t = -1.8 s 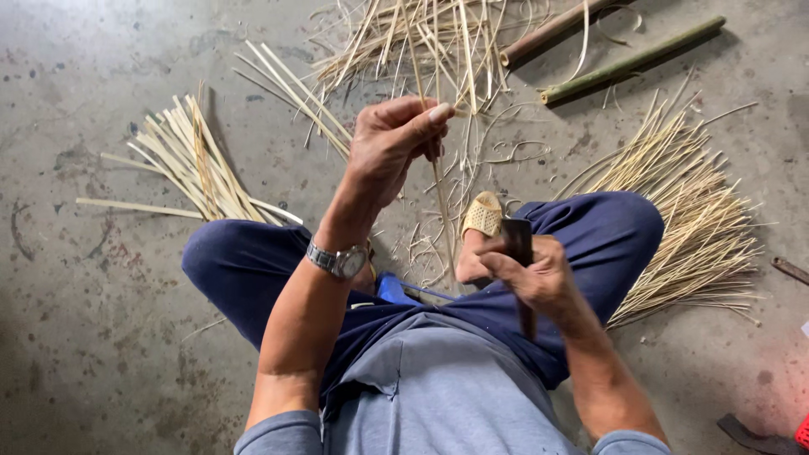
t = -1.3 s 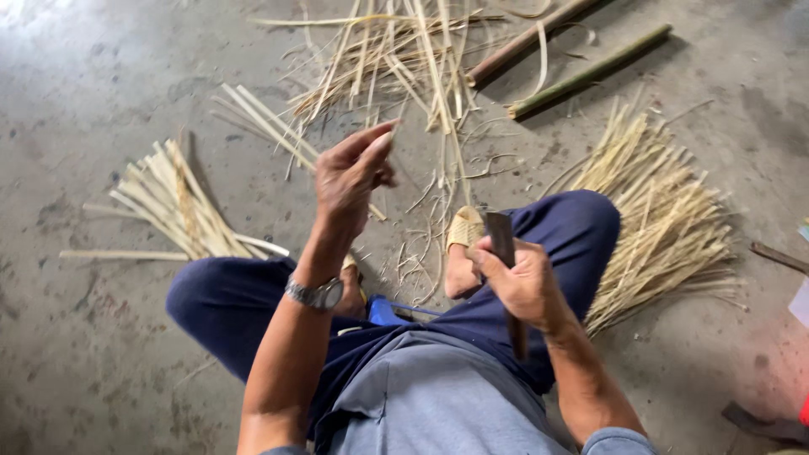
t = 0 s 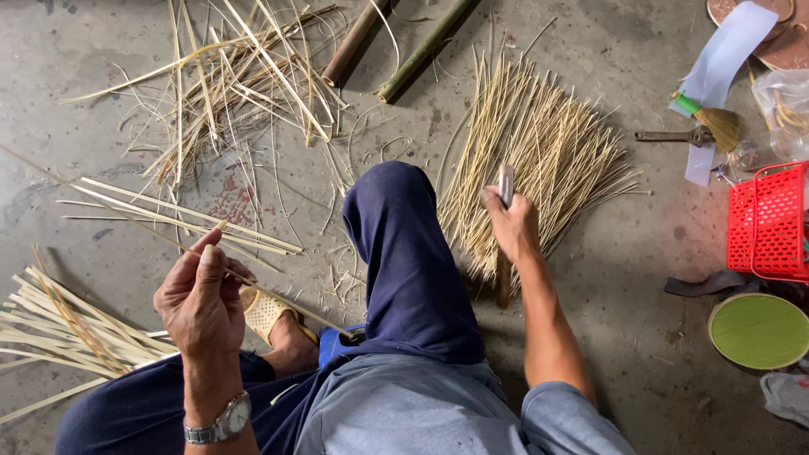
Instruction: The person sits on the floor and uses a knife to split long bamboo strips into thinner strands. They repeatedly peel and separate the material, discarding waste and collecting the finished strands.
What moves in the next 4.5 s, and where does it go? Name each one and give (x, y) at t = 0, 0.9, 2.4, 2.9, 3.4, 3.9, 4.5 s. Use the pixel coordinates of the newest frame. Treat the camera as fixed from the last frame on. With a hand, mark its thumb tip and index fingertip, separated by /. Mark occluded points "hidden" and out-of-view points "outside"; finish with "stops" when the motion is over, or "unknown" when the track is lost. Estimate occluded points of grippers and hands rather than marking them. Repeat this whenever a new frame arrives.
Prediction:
knife with wooden handle: (504, 230) hidden (432, 341) (419, 345) (416, 346) (426, 343) (440, 360)
long pale bamboo strip: (177, 244) (21, 272) (323, 341) (300, 340) (294, 342) (284, 351) (268, 362)
left hand: (211, 250)/(216, 231) outside (377, 361)/(364, 341) (369, 364)/(358, 345) (369, 367)/(355, 346) (367, 370)/(347, 361) (368, 404)/(350, 392)
right hand: (487, 191)/(482, 203) (335, 312)/(337, 276) (414, 360)/(393, 338) (404, 360)/(374, 343) (397, 361)/(379, 352) (415, 368)/(387, 351) (414, 382)/(388, 360)

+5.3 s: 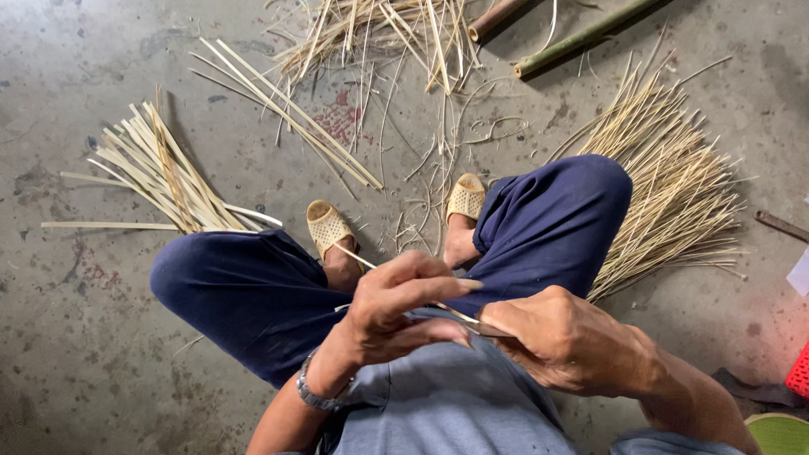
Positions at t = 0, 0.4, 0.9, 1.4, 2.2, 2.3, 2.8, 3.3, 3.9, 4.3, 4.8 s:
knife with wooden handle: (518, 335) (518, 324) (519, 311) (518, 304) (504, 289) (500, 292) (509, 285) (509, 275) (509, 274) (500, 273) (501, 270)
long pale bamboo strip: (386, 272) (396, 291) (387, 285) (395, 286) (435, 287) (448, 287) (489, 281) (547, 275) (563, 273) (581, 278) (596, 265)
left hand: (455, 339)/(457, 292) (465, 318)/(462, 298) (454, 304)/(453, 287) (444, 305)/(447, 283) (437, 293)/(439, 278) (446, 297)/(445, 282) (436, 290)/(437, 274) (431, 277)/(428, 264) (429, 282)/(433, 262) (441, 277)/(439, 265) (427, 277)/(429, 264)
right hand: (491, 346)/(494, 331) (482, 336)/(478, 321) (474, 322)/(489, 317) (491, 324)/(490, 308) (482, 308)/(474, 299) (476, 309)/(466, 298) (485, 306)/(477, 296) (491, 294)/(483, 282) (483, 288)/(480, 283) (475, 289)/(471, 279) (477, 283)/(459, 273)

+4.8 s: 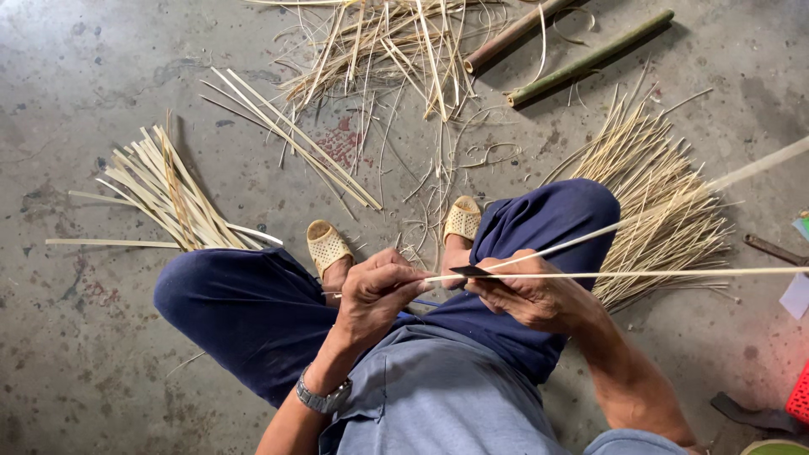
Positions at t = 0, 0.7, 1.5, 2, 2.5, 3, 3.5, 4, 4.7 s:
knife with wooden handle: (498, 281) (480, 281) (477, 279) (484, 271) (486, 277) (476, 280) (492, 271) (481, 279) (457, 290)
long pale bamboo strip: (588, 274) (613, 254) (618, 263) (618, 243) (620, 251) (623, 261) (624, 247) (622, 235) (585, 167)
left hand: (427, 287)/(429, 275) (440, 284)/(438, 261) (432, 276)/(431, 276) (422, 279)/(423, 268) (424, 286)/(427, 259) (426, 282)/(427, 273) (417, 282)/(418, 268) (422, 285)/(427, 267) (482, 272)/(493, 262)
right hand: (475, 293)/(458, 283) (461, 288)/(439, 278) (452, 288)/(441, 282) (462, 279)/(445, 275) (463, 287)/(444, 275) (451, 289)/(439, 281) (467, 284)/(449, 277) (454, 290)/(444, 287) (458, 310)/(440, 297)

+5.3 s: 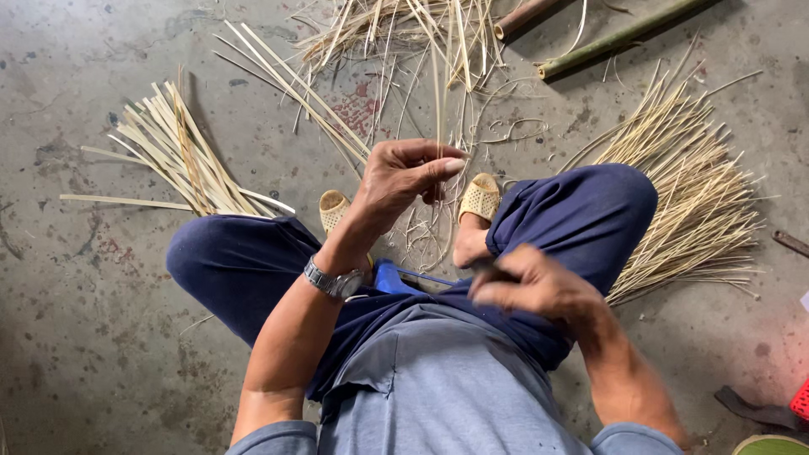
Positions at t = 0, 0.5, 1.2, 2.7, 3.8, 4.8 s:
knife with wooden handle: (508, 278) (509, 280) (674, 238) hidden hidden (510, 261)
long pale bamboo strip: (440, 114) (465, 101) (774, 101) hidden hidden hidden
green-backed bamboo strip: (313, 96) (313, 96) (313, 96) (375, 66) (404, 112) (360, 102)
left hand: (455, 164)/(462, 157) (489, 159)/(493, 150) (429, 209)/(426, 213) (439, 144)/(433, 151) (433, 152)/(434, 155) (424, 179)/(428, 169)
right hand: (478, 297)/(470, 297) (475, 254)/(470, 255) (673, 191)/(670, 201) (557, 178)/(564, 198) (592, 171)/(591, 189) (464, 231)/(464, 238)

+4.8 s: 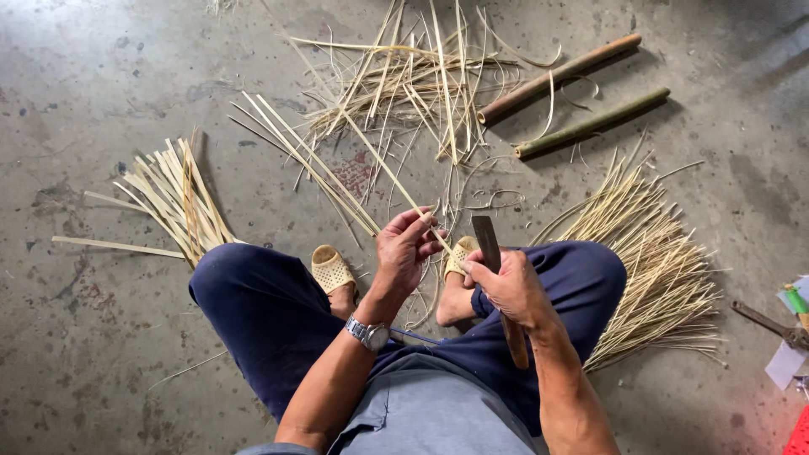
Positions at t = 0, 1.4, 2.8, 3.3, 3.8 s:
knife with wooden handle: (499, 288) (545, 347) (542, 351) stops
green-backed bamboo strip: (373, 152) hidden (451, 283) (452, 282) (446, 281)
left hand: (425, 218)/(428, 210) (413, 217)/(434, 207) (503, 343)/(511, 318) stops
right hand: (459, 259)/(459, 267) (543, 310)/(516, 305) (520, 352)/(512, 335) (520, 353)/(509, 337) (523, 363)/(511, 332)

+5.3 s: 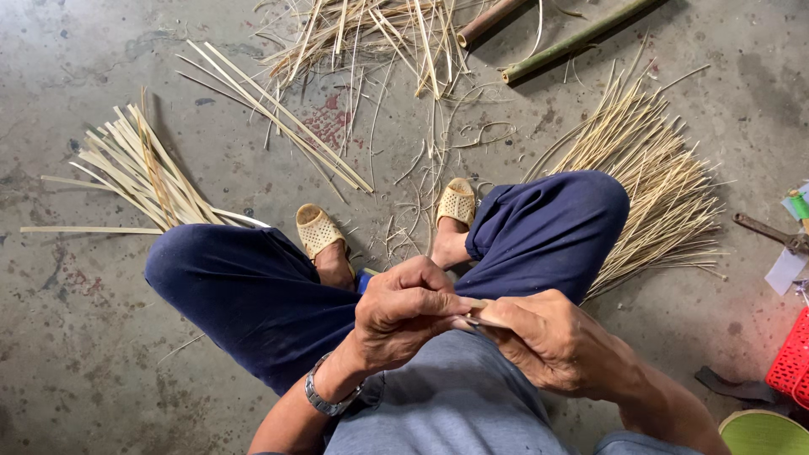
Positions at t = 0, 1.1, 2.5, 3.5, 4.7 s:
knife with wooden handle: (512, 329) (515, 314) (522, 288) (504, 284) (493, 276)
green-backed bamboo strip: (398, 284) (425, 294) (489, 281) (537, 268) (573, 246)
left hand: (467, 329)/(465, 305) (461, 314)/(465, 282) (444, 292)/(449, 275) (436, 285)/(434, 270) (440, 296)/(436, 261)
right hand: (485, 337)/(473, 316) (480, 320)/(484, 311) (501, 293)/(500, 292) (473, 292)/(477, 287) (468, 285)/(461, 278)

